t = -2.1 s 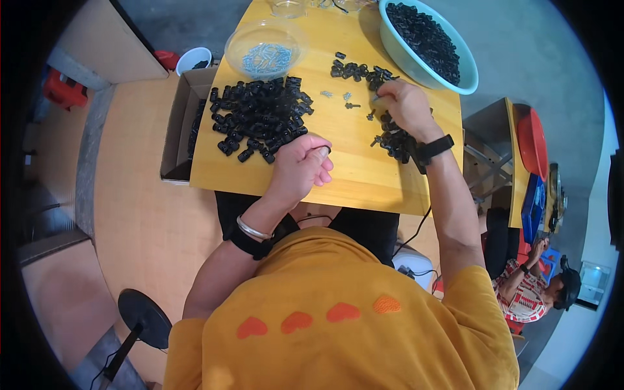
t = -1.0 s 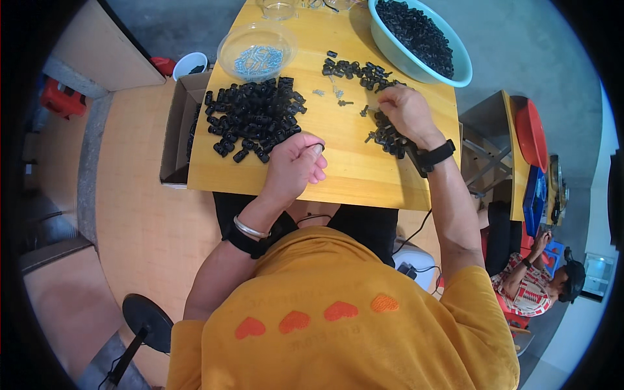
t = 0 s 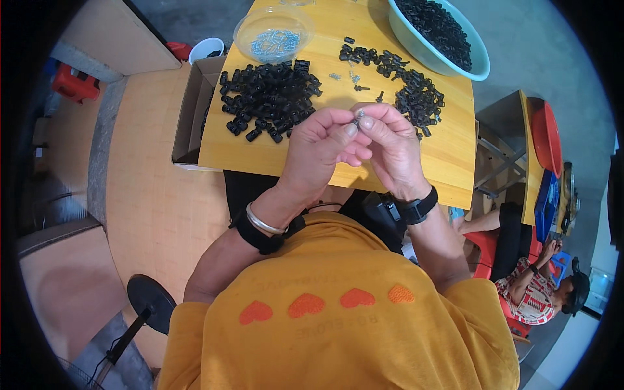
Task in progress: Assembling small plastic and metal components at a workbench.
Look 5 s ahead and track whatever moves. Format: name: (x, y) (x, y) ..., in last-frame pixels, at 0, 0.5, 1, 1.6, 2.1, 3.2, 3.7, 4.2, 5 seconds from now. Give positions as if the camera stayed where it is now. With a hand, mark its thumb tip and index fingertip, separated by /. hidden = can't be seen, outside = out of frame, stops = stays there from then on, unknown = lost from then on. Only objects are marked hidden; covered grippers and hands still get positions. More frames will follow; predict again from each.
black plastic cord-lock barrel: (354, 123) (351, 126) (346, 131) (342, 130) (338, 133) (340, 138) stops
left hand: (353, 126)/(361, 120) (349, 127)/(354, 122) (345, 132)/(350, 130) (343, 132)/(346, 131) (338, 136)/(341, 133) (338, 142)/(341, 137) unknown
right hand: (365, 119)/(361, 111) (358, 129)/(357, 120) (353, 142)/(351, 126) (347, 172)/(352, 128) (419, 112)/(412, 99) (396, 79)/(382, 59) (393, 79)/(379, 60) (389, 86)/(377, 70) (377, 52)/(374, 45)

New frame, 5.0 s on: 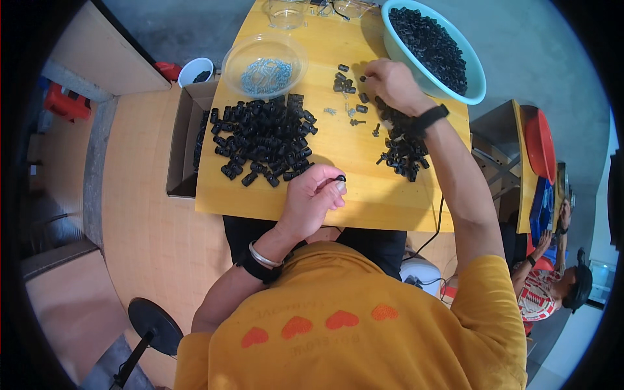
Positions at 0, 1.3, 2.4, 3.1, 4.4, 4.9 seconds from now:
black plastic cord-lock barrel: (340, 178) (351, 180) (347, 181) (351, 189) (350, 197) (351, 185)
black plastic plunger: (364, 78) (355, 176) (350, 172) (352, 180) (352, 190) (354, 178)
left hand: (338, 185)/(342, 178) (350, 185)/(351, 176) (338, 172)/(345, 183) (345, 181)/(350, 195) (342, 187)/(346, 199) (341, 178)/(350, 187)
right hand: (371, 78)/(367, 70) (362, 178)/(355, 173) (347, 193)/(353, 170) (346, 199)/(356, 176) (343, 206)/(356, 190) (343, 196)/(355, 178)

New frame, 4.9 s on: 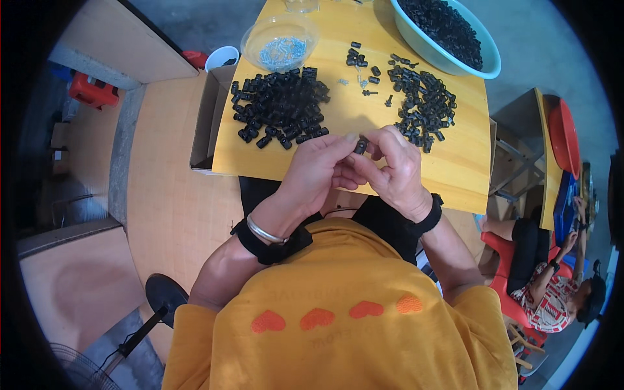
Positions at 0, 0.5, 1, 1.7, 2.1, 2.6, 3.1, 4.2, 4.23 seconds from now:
black plastic cord-lock barrel: (373, 80) (373, 80) (374, 79) (356, 119) (349, 124) (339, 133) (339, 131) (360, 132) (360, 132)
small metal spring: hidden hidden hidden (358, 71) (358, 71) (367, 76) hidden (362, 129) (363, 129)
left hand: (350, 138)/(360, 149) (295, 95)/(287, 91) (310, 99)/(299, 91) (346, 115)/(353, 116) (348, 128)/(351, 127) (343, 141)/(346, 139) (342, 139)/(344, 135) (362, 138)/(362, 131) (362, 139)/(362, 131)
right hand: (353, 158)/(364, 139) (406, 114)/(404, 111) (384, 87)/(381, 80) (362, 120)/(363, 119) (356, 122)/(357, 124) (379, 78)/(380, 77) (363, 75)/(369, 79) (370, 129)/(369, 128) (371, 129)/(370, 127)

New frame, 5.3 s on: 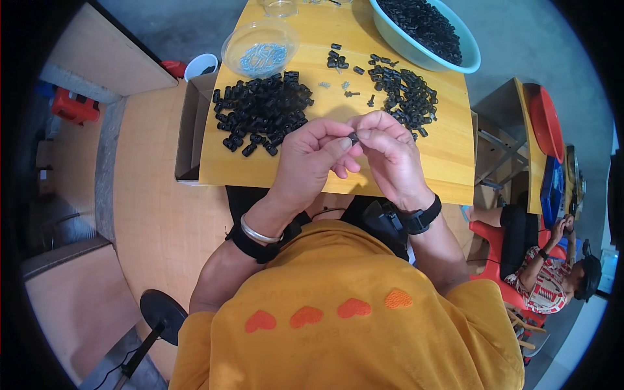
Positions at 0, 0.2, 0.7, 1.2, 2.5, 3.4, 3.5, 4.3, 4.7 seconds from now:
black plastic cord-lock barrel: (352, 138) (354, 139) (354, 139) (348, 140) (347, 137) (338, 141) (338, 141) (362, 144) (358, 141)
left hand: (346, 140)/(352, 134) (348, 140)/(354, 134) (347, 140)/(353, 134) (344, 142)/(350, 137) (346, 137)/(351, 138) (335, 142)/(339, 140) (334, 141)/(338, 139) (355, 143)/(365, 140) (352, 141)/(360, 139)
right hand: (362, 133)/(362, 127) (366, 136)/(364, 131) (367, 133)/(364, 134) (359, 136)/(357, 140) (369, 129)/(373, 127) (377, 62)/(378, 62) (379, 63)/(380, 63) (375, 132)/(364, 125) (368, 135)/(362, 130)

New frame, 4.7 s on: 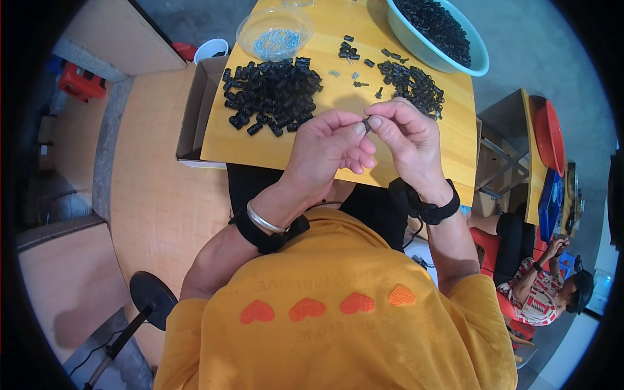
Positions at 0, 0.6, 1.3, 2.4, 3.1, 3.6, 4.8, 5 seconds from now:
black plastic cord-lock barrel: (365, 127) (360, 131) (359, 130) (357, 140) (358, 140) (351, 141) hidden hidden
black plastic cord-lock barrel: (369, 62) (369, 62) (369, 62) (369, 62) (369, 62) (369, 62) (364, 63) (349, 87)
black plastic plunger: (368, 120) (361, 123) (360, 125) (360, 132) (360, 132) hidden hidden hidden
left hand: (359, 125)/(367, 125) (356, 125)/(362, 130) (355, 124)/(358, 133) (349, 133)/(353, 145) (353, 132)/(354, 145) (346, 131)/(350, 143) (310, 90)/(303, 86) (341, 90)/(337, 92)
right hand: (375, 121)/(370, 116) (369, 127)/(364, 124) (354, 145)/(359, 122) (350, 154)/(360, 128) (351, 152)/(360, 130) (345, 149)/(352, 138) (374, 66)/(374, 62) (356, 94)/(358, 88)

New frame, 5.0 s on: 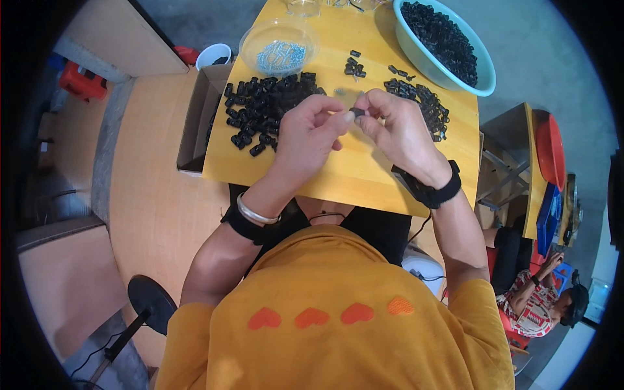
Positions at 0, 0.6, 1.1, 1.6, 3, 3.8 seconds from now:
black plastic cord-lock barrel: (357, 113) (356, 138) (347, 136) (344, 144) (358, 143) (356, 139)
small metal spring: hidden (357, 83) (357, 83) (365, 81) (361, 138) hidden
left hand: (348, 115)/(344, 116) (341, 127)/(352, 129) (345, 135)/(349, 136) (345, 147)/(349, 146) (358, 144)/(360, 139) (353, 141)/(355, 138)
right hand: (363, 119)/(365, 113) (366, 143)/(367, 136) (366, 132)/(367, 132) (375, 84)/(374, 81) (367, 142)/(364, 140) (375, 142)/(371, 133)

